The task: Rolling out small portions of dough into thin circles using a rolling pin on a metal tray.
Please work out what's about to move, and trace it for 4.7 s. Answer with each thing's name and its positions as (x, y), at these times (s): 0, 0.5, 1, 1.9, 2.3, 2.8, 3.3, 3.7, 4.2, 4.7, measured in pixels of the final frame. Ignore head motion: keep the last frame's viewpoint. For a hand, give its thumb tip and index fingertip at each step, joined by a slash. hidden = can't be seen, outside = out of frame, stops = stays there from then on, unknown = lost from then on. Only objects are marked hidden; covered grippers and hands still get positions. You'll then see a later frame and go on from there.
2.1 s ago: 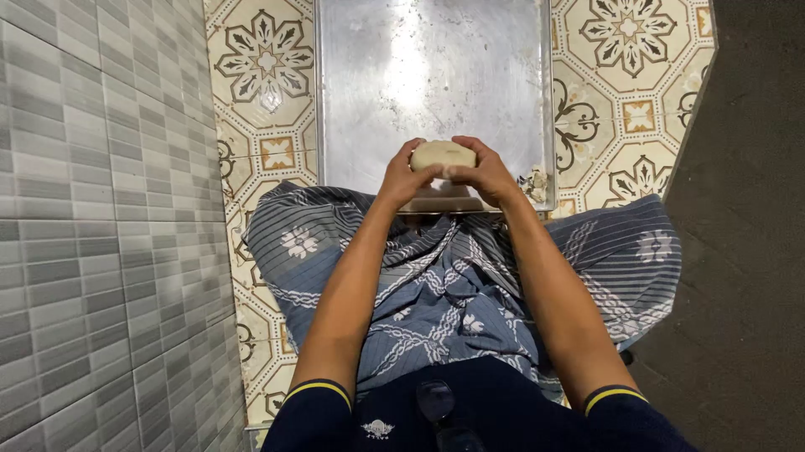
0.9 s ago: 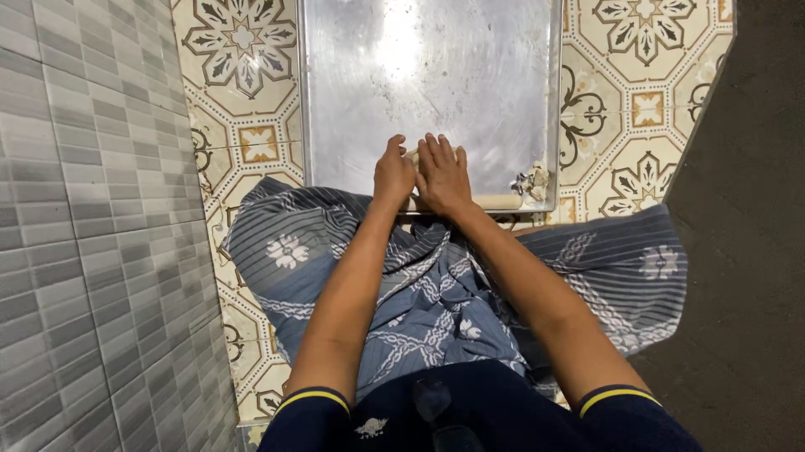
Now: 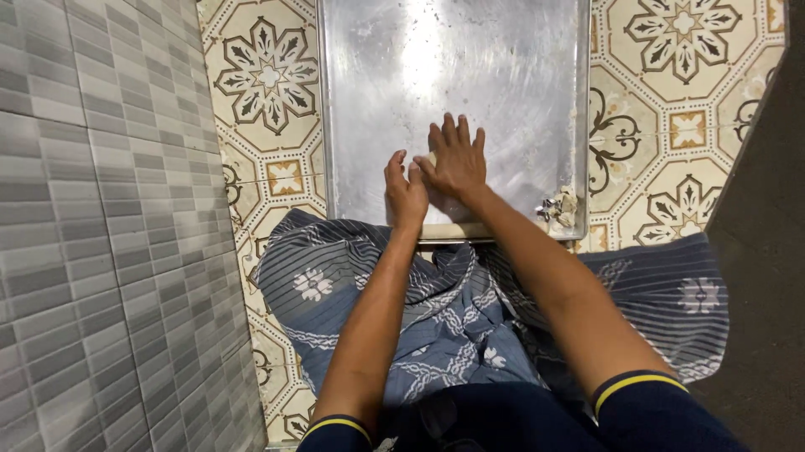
large lump of pale dough: (441, 168) (440, 176) (436, 159) hidden hidden (443, 185) (448, 174) (446, 176) (444, 178) (441, 181)
left hand: (414, 166)/(406, 151) (410, 162)/(401, 149) (415, 165)/(405, 152) (458, 128)/(448, 78) (450, 135)/(445, 91) (448, 240)/(447, 183) (445, 207)/(444, 157) (447, 153)/(446, 110) (447, 163)/(448, 123) (430, 209)/(438, 168)
right hand: (417, 159)/(434, 127) (418, 170)/(432, 136) (427, 113)/(439, 85) (438, 93)/(455, 72) (439, 106)/(456, 83) (435, 209)/(456, 173) (433, 180)/(453, 153) (433, 122)/(452, 102) (440, 138)/(452, 112) (435, 198)/(453, 164)

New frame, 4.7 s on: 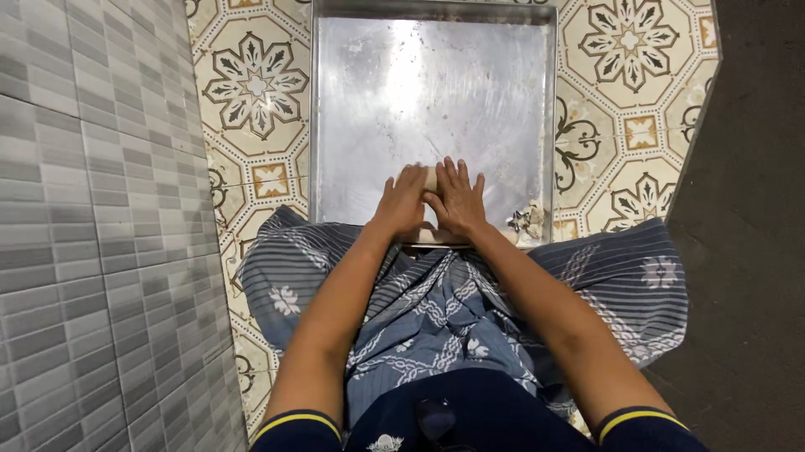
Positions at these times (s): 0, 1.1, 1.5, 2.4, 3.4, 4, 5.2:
large lump of pale dough: (428, 180) (431, 151) (455, 164) (454, 226) (459, 214) stops
left hand: (418, 207)/(424, 168) (395, 183)/(387, 174) (436, 182)/(424, 162) (451, 237)/(449, 225) (458, 235)/(454, 200) (453, 226)/(450, 210) (460, 217)/(451, 200)
right hand: (422, 194)/(438, 164) (400, 157)/(414, 126) (438, 180)/(456, 152) (453, 239)/(450, 213) (454, 227)/(457, 201) (458, 220)/(455, 202) (463, 216)/(465, 203)

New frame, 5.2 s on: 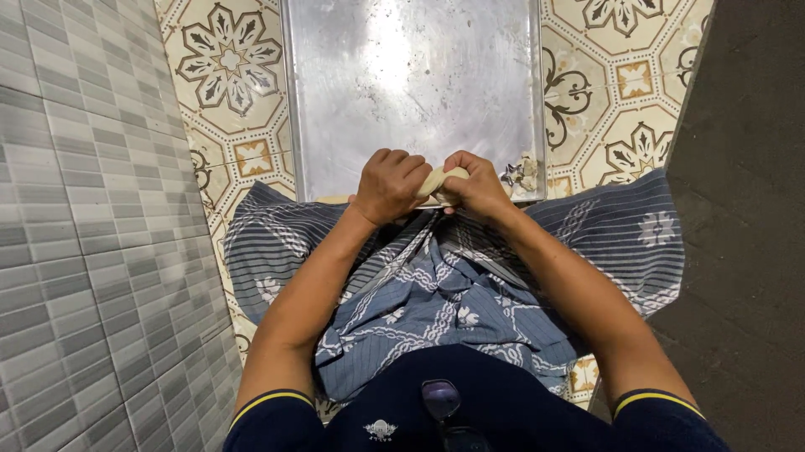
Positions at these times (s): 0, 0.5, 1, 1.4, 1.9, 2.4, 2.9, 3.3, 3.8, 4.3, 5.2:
large lump of pale dough: (430, 183) (419, 178) (416, 193) (413, 199) (407, 181) (350, 103) (511, 108) (522, 105) stops
small piece of pale dough: hidden hidden hidden (442, 201) (443, 211) (456, 203) (475, 172) (464, 170) (413, 155) (400, 166) (423, 163)
left hand: (437, 184)/(427, 167) (418, 194)/(422, 171) (429, 215)/(427, 196) (428, 215)/(417, 187) (416, 174)/(408, 174) (346, 90)/(332, 88) (492, 102)/(482, 92) (481, 109)/(478, 100) (418, 127)/(419, 140) (393, 133)/(401, 147) (427, 171)/(416, 152)
right hand: (443, 184)/(445, 170) (425, 209)/(420, 177) (431, 211)/(428, 195) (434, 210)/(429, 199) (440, 200)/(437, 189) (454, 212)/(447, 193) (478, 183)/(500, 142) (450, 184)/(467, 159) (444, 180)/(445, 159) (492, 158)/(501, 143) (435, 174)/(431, 147)

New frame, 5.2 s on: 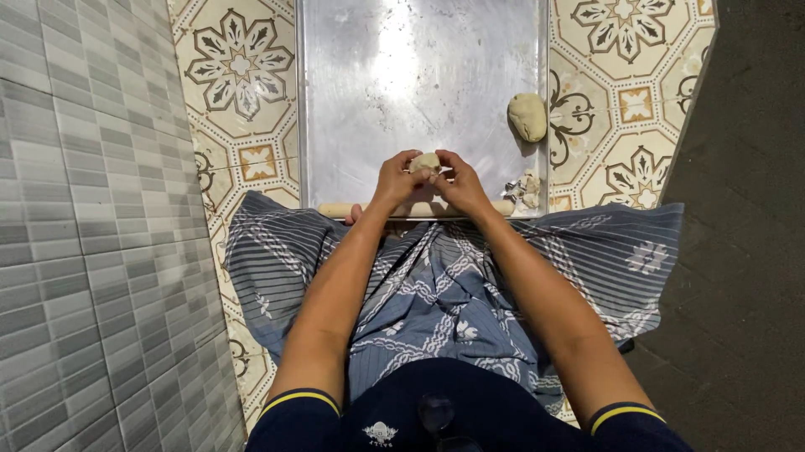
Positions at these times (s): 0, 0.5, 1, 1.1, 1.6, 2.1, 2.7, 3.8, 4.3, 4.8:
small piece of pale dough: (425, 164) (428, 163) (434, 168) (428, 168) (431, 162) (434, 160) (425, 165) (392, 160) (402, 169) (424, 174)
wooden rolling pin: (416, 210) (416, 210) (416, 210) (416, 210) (416, 210) (416, 210) (416, 210) (416, 210) (436, 205) (433, 205)
left hand: (429, 173)/(419, 153) (431, 164)/(421, 151) (439, 165)/(427, 163) (438, 167)/(426, 163) (439, 160)/(424, 145) (428, 164)/(426, 142) (427, 160)/(420, 143) (409, 155)/(399, 146) (411, 139)/(410, 163) (428, 183)/(426, 158)
right hand: (437, 176)/(434, 150) (433, 176)/(440, 150) (437, 169)/(440, 158) (433, 175)/(435, 156) (438, 166)/(442, 154) (441, 163)/(444, 149) (426, 176)/(431, 159) (430, 216)/(431, 212) (452, 206)/(455, 193) (451, 212)/(449, 199)

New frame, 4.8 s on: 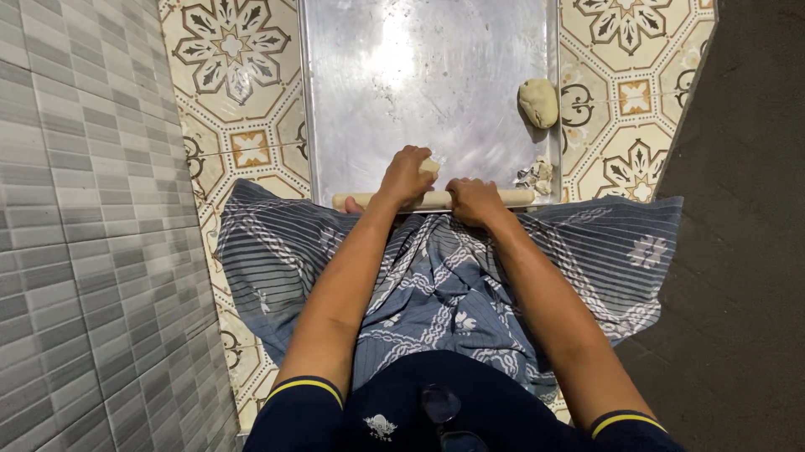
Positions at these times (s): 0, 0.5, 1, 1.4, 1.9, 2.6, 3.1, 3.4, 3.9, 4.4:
small piece of pale dough: (426, 168) (424, 169) (424, 169) (424, 169) (420, 165) (422, 139) (419, 163) (421, 172) (423, 173) (423, 132)
wooden rolling pin: (433, 200) (427, 178) (419, 174) (424, 172) (419, 154) (419, 123) (418, 149) (421, 164) (420, 159) (419, 123)
left hand: (431, 178)/(429, 152) (421, 166)/(404, 144) (412, 185)/(396, 170) (421, 182)/(401, 153) (408, 135)/(390, 121) (404, 99)/(387, 80) (404, 133)/(390, 117) (405, 150)/(389, 134) (403, 140)/(388, 121) (406, 88)/(396, 78)
right hand: (453, 207)/(451, 194) (451, 188)/(446, 171) (439, 185)/(439, 166) (444, 152)/(451, 136) (432, 132)/(446, 112) (433, 93)/(445, 76) (438, 127)/(445, 111) (440, 144)/(449, 127) (439, 139)/(450, 119) (443, 89)/(451, 75)

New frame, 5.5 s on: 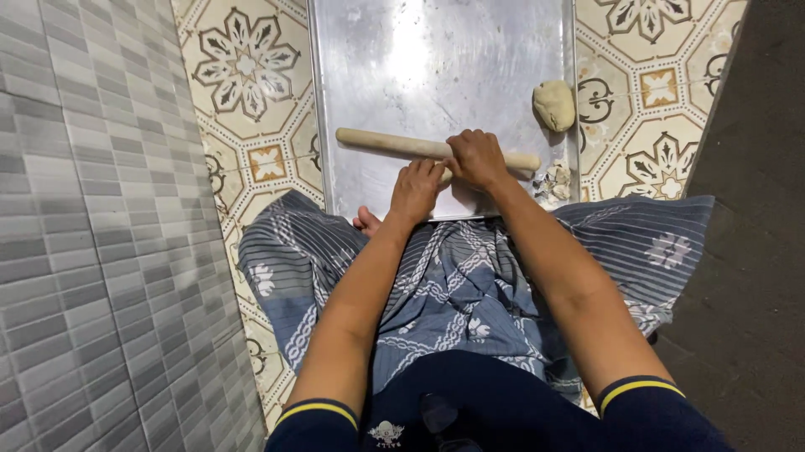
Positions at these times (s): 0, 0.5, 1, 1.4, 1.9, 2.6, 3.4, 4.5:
small piece of pale dough: (440, 173) (432, 175) (435, 166) stops
wooden rolling pin: (438, 149) (447, 83) (433, 125) (441, 171) (434, 163) (430, 139) (432, 142) (433, 152)
left hand: (448, 185)/(445, 164) (425, 190)/(432, 169) (398, 156)/(398, 146) (414, 157)/(403, 153) (402, 142)/(392, 126) (397, 107)/(388, 88) (397, 118)/(386, 101) (406, 132)/(389, 112)
right hand: (444, 160)/(450, 141) (474, 128)/(466, 132) (451, 154)/(460, 143) (441, 181)/(445, 159) (432, 140)/(446, 117) (429, 101)/(446, 79) (440, 101)/(444, 86) (444, 122)/(454, 96)

